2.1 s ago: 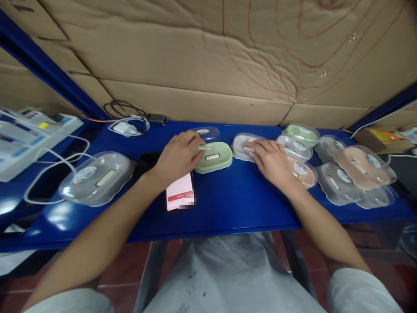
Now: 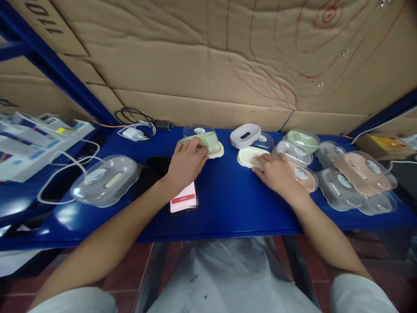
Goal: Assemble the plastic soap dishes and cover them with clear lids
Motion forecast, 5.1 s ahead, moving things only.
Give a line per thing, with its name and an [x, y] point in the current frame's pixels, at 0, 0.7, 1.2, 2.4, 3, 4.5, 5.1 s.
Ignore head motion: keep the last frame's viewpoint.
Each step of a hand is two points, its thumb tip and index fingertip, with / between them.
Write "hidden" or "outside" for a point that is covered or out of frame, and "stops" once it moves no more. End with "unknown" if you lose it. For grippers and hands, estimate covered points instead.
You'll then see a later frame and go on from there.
cream soap dish base: [214, 151] [209, 161] stops
cream soap dish base: [251, 157] [240, 153] stops
peach soap dish tray: [303, 178] [287, 175] hidden [248, 189] [239, 180] [189, 128] [183, 131]
clear lid: [302, 175] [288, 171] hidden [223, 132] stops
cream soap dish base: hidden hidden hidden hidden [231, 194] [230, 128] [230, 128]
gray soap dish tray: [294, 153] [294, 153] [294, 153] [294, 153] [294, 153] [280, 160] [273, 170]
clear lid: [295, 150] [295, 150] [295, 150] [295, 150] [295, 150] [280, 156] [275, 145]
left hand: [206, 155]/[205, 155] [215, 162]/[211, 164] [220, 171]/[216, 173] [236, 204]/[243, 196] [229, 192]/[240, 186] [198, 144]/[199, 137] [215, 162]/[217, 160]
right hand: [257, 166]/[255, 161] [278, 174]/[277, 159] unknown

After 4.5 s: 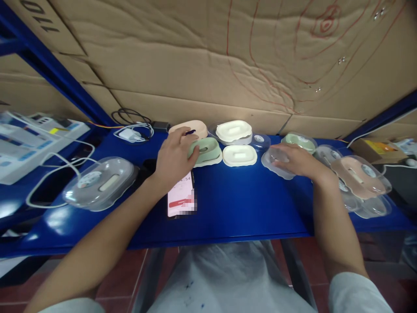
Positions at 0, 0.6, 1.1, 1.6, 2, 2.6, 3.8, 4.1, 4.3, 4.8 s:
peach soap dish tray: [188, 131] [170, 140] stops
gray soap dish tray: [279, 163] [272, 174] [272, 174] [272, 174] [271, 175] [261, 165] [234, 121] stops
clear lid: [279, 159] [274, 149] [276, 134] [245, 128] [245, 128] [245, 128] hidden hidden hidden hidden
cream soap dish base: hidden hidden hidden hidden hidden [264, 186] [190, 130] [188, 131] [185, 129] [185, 129]
left hand: [197, 146]/[198, 140] [214, 165]/[216, 163] [215, 165]/[215, 165] [216, 169]/[216, 167] [218, 170]/[217, 168] [228, 193]/[231, 189] [192, 140]/[198, 135] [185, 142]/[186, 129] [153, 152]/[151, 135] [111, 189]/[98, 170]
right hand: [272, 162]/[270, 149] [270, 154]/[263, 144] [290, 127]/[293, 126] [260, 142]/[259, 140] [249, 162]/[246, 154] [262, 178]/[254, 167] [280, 158]/[281, 143] [272, 156]/[278, 141] stops

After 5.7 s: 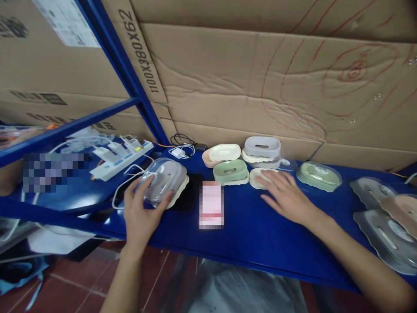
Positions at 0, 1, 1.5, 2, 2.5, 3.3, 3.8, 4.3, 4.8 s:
gray soap dish tray: [166, 181] [260, 141] [252, 142] [244, 143] stops
clear lid: [160, 179] [218, 147] [202, 159] stops
cream soap dish base: [179, 190] [179, 190] [179, 190] [174, 182] [205, 140] [210, 145] stops
green soap dish tray: [319, 177] [319, 177] [319, 177] [319, 177] [319, 177] [307, 188] [296, 190] [296, 190] [301, 190]
clear lid: [320, 174] [320, 174] [320, 174] [320, 174] [320, 174] [308, 184] [294, 178] [267, 184] [267, 184]
left hand: [169, 191]/[154, 176] [221, 157]/[217, 142] [210, 158]/[207, 144] [175, 191]/[174, 184] [196, 147]/[195, 148] [207, 155]/[208, 148] [226, 175]/[226, 174] [223, 176]/[215, 174] [221, 181]/[217, 168]
right hand: [265, 194]/[257, 177] [276, 147]/[269, 138] [261, 152]/[260, 140] [254, 150]/[251, 140] [294, 179]/[288, 171] [302, 185]/[300, 174] [287, 184]/[285, 177] [287, 188]/[282, 184] [302, 204]/[293, 184]

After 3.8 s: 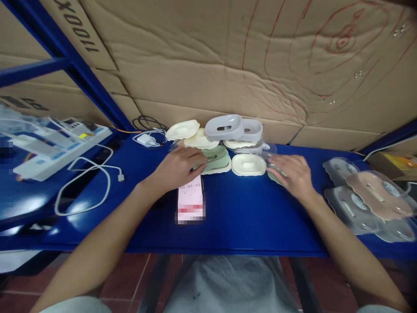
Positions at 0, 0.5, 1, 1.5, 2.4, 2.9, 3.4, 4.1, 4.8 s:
green soap dish tray: [279, 175] [279, 175] [283, 175] [287, 172] [269, 156] stops
clear lid: [278, 163] [250, 172] stops
peach soap dish tray: [379, 194] [379, 194] [379, 194] [379, 194] [372, 192] [335, 175] [289, 154] [288, 150] [280, 142]
clear lid: [384, 190] [384, 190] [384, 190] [384, 190] [377, 189] [334, 165] [295, 142] [300, 149] [305, 154]
left hand: [205, 163]/[206, 163] [203, 165]/[194, 162] [200, 170]/[196, 156] [201, 168]/[197, 157] [200, 168]/[197, 156] [201, 162]/[199, 157] stops
right hand: [269, 169]/[267, 162] [269, 173]/[265, 169] [282, 187]/[274, 169] [290, 178]/[282, 168] [352, 177]/[376, 160] unknown

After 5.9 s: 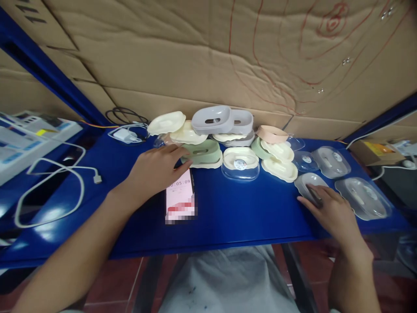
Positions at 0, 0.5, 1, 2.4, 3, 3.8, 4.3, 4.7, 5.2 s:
gray soap dish tray: [311, 190] [314, 148] [283, 141] stops
gray soap dish tray: [362, 198] [362, 198] [362, 198] [354, 196] [288, 200] [253, 202] [250, 205] [248, 198] [224, 121]
clear lid: [365, 196] [365, 196] [365, 196] [355, 190] [287, 197] [259, 179] [276, 120] stops
cream soap dish base: hidden hidden hidden hidden hidden [261, 218] [254, 213] [248, 209] [241, 204]
left hand: [189, 160]/[187, 155] [189, 160]/[186, 155] [189, 160]/[187, 155] [189, 161]/[186, 155] [195, 165]/[189, 166] [243, 226]/[245, 220] [243, 226]/[243, 213] [243, 217]/[243, 209] [202, 158]/[213, 142]
right hand: [305, 195]/[310, 185] [312, 164]/[311, 154] [303, 175]/[301, 166] [335, 173]/[355, 165] [281, 210]/[285, 183] [250, 202]/[245, 171] [266, 127]/[264, 109] [254, 185]/[249, 179] [251, 232]/[245, 214]

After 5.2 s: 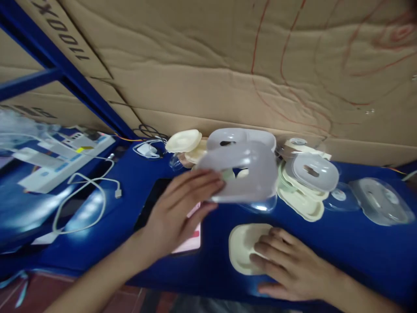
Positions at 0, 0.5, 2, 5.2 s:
gray soap dish tray: [237, 173] [208, 136] [233, 128] [233, 128]
cream soap dish base: [251, 249] [292, 185] [275, 136] [275, 136]
gray soap dish tray: [381, 202] [381, 202] [390, 205] [237, 222]
clear lid: [386, 199] [386, 199] [394, 203] hidden
left hand: [210, 200]/[223, 184] [193, 154]/[203, 141] [209, 147]/[217, 129] [229, 258]/[218, 186]
right hand: [261, 290]/[255, 261] [314, 192]/[298, 179] [365, 194]/[360, 189] [267, 239]/[251, 221]

